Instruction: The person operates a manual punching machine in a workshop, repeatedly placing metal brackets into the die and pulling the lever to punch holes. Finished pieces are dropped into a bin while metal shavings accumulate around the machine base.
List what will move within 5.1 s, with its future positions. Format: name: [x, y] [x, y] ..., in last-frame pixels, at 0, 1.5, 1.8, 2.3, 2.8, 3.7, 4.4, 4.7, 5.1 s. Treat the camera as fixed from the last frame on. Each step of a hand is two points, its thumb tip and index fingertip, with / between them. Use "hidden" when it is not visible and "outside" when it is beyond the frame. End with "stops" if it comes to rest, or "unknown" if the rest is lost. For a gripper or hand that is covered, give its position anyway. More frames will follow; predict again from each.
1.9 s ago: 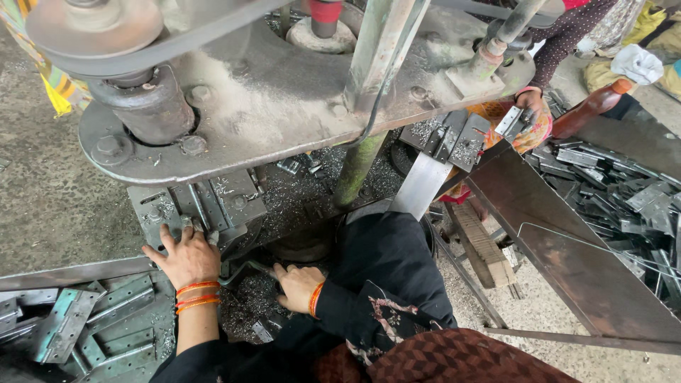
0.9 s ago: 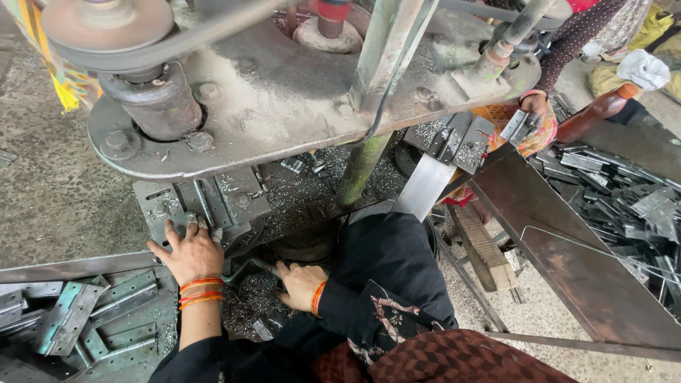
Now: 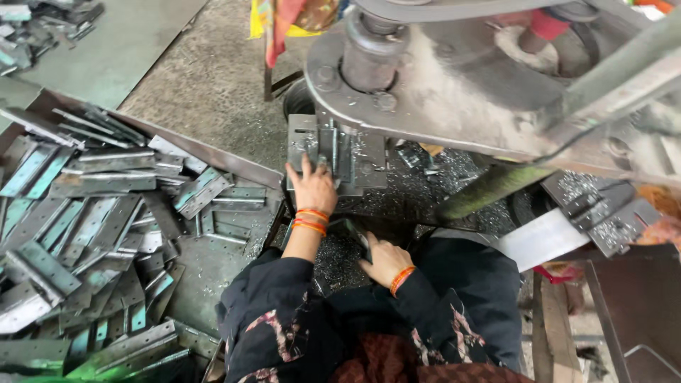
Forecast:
steel hinge with holes: [335, 152] [336, 143] [336, 136] [333, 144] [342, 178] [346, 194] [333, 178] [334, 168] [336, 165]
left hand: [329, 181]/[326, 172] [332, 174]/[328, 165] [330, 163]/[327, 155] [328, 174]/[326, 165] [331, 208]/[332, 199] [318, 193]/[318, 187] [324, 215]/[323, 187] [324, 199]/[327, 173] [322, 195]/[326, 175]
right hand: [361, 262]/[371, 232] [362, 268]/[371, 241] [360, 275]/[369, 246] [363, 268]/[371, 241] [368, 269]/[379, 238] [370, 209]/[379, 191] [350, 213]/[344, 198] [353, 247]/[360, 216] [360, 267]/[369, 231]

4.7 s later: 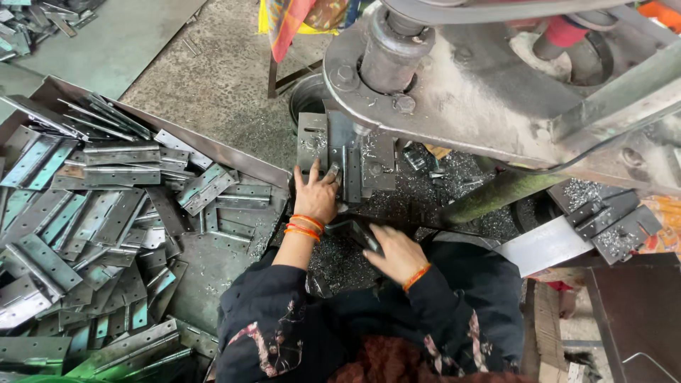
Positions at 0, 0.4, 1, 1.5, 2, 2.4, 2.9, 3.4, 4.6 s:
bent metal lever handle: [360, 232] [364, 239] [363, 241] [365, 244] [362, 252] [360, 238] [364, 236] [360, 242] [351, 233]
steel hinge with holes: [345, 172] [348, 170] [347, 165] [344, 156] [343, 151] [341, 148] [343, 138] [341, 134] hidden
left hand: [335, 203]/[338, 177] [332, 199]/[337, 179] [337, 188]/[334, 181] [337, 179]/[332, 174] [337, 180]/[334, 170] [341, 172]/[336, 166] [337, 175]/[336, 166] [340, 177]/[336, 165] [249, 219]/[243, 211]
right hand: [365, 252]/[372, 222] [370, 272]/[378, 236] [367, 273]/[375, 242] [366, 271]/[375, 242] [363, 281]/[374, 251] [367, 265]/[373, 237] [367, 264]/[374, 234] [363, 275]/[372, 247] [360, 257]/[364, 235]

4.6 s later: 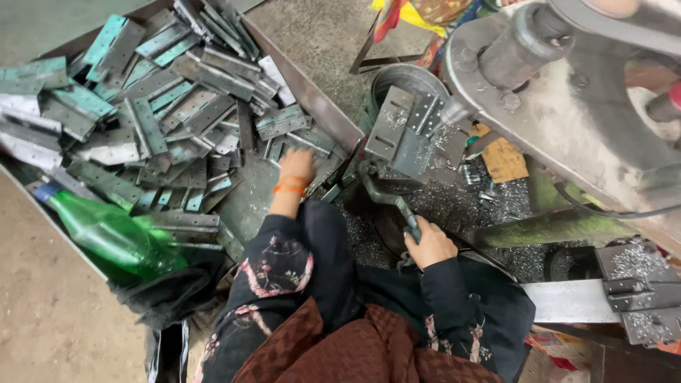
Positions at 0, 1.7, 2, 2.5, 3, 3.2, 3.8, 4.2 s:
bent metal lever handle: [404, 211] [406, 215] [405, 214] [397, 214] [399, 215] [400, 218] [398, 218] [395, 235]
steel hinge with holes: hidden [288, 204] [284, 203] [267, 155] [410, 150] [413, 151] [411, 152] [418, 144]
left hand: [317, 164]/[314, 155] [285, 219]/[268, 183] [279, 210]/[261, 168] [272, 163]/[255, 137] [396, 150]/[392, 127] [406, 166]/[402, 145] [394, 187]/[395, 166] [398, 180]/[399, 161]
right hand: [405, 235]/[416, 217] [407, 249]/[424, 227] [406, 247]/[422, 225] [397, 243]/[411, 223] [396, 241]/[412, 219] [398, 240]/[414, 219] [392, 244]/[413, 215] [389, 268]/[411, 237]

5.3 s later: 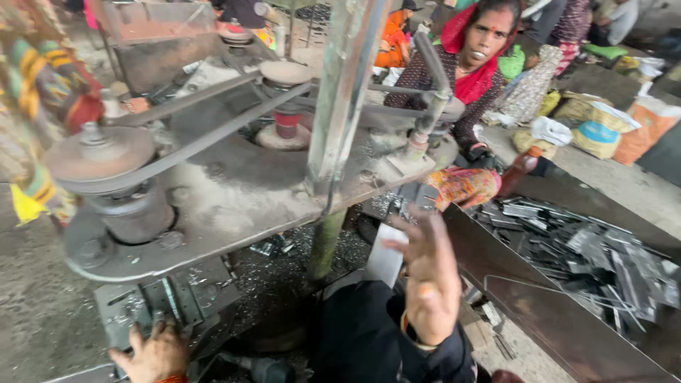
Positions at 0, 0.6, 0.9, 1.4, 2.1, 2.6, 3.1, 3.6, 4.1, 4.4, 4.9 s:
bent metal lever handle: [247, 364] [247, 364] [247, 364] [247, 364] [234, 354] [232, 357] [248, 350] [256, 362] [254, 349] [245, 346] [257, 353]
steel hinge with holes: [172, 303] [165, 298] [162, 309] [166, 305] [165, 300] [167, 301] [171, 288] [165, 290] [165, 274] [158, 275] [161, 269]
left hand: [183, 332]/[169, 318] [172, 332]/[161, 319] [170, 342]/[159, 325] [174, 337]/[165, 325] [181, 329]/[167, 322] [178, 323]/[164, 314] [178, 317]/[171, 310] [179, 316]/[169, 316] [180, 299]/[173, 296] [178, 314]/[173, 310] [171, 300]/[165, 294]
right hand: [410, 294]/[417, 224] [519, 341]/[587, 267] outside/[300, 334] outside/[214, 362] outside/[231, 353] outside/[245, 347] outside/[247, 345] outside/[254, 357] outside/[250, 344] [255, 379]/[246, 342] outside/[255, 347]

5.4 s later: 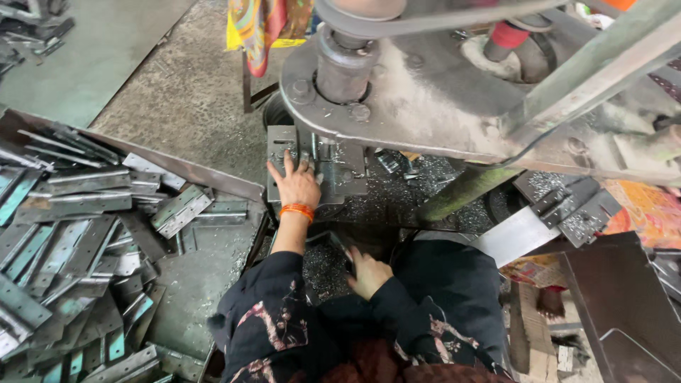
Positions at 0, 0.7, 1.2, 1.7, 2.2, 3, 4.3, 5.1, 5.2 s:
bent metal lever handle: [342, 247] [344, 246] [344, 242] [345, 243] [343, 230] hidden [349, 246] stops
steel hinge with holes: [315, 151] [318, 169] [322, 188] [318, 192] [314, 196] [335, 201] [315, 187] stops
left hand: [312, 176]/[309, 166] [314, 203]/[309, 193] [313, 228]/[312, 215] [307, 215]/[305, 206] [291, 200]/[283, 204] [303, 201]/[293, 181] [308, 226]/[305, 202] stops
right hand: [348, 280]/[354, 248] [352, 283]/[359, 249] [351, 276]/[358, 247] [351, 278]/[358, 249] [348, 241]/[360, 210] [348, 224]/[340, 207] [354, 285]/[353, 254] [355, 282]/[354, 247] [355, 281]/[355, 247]

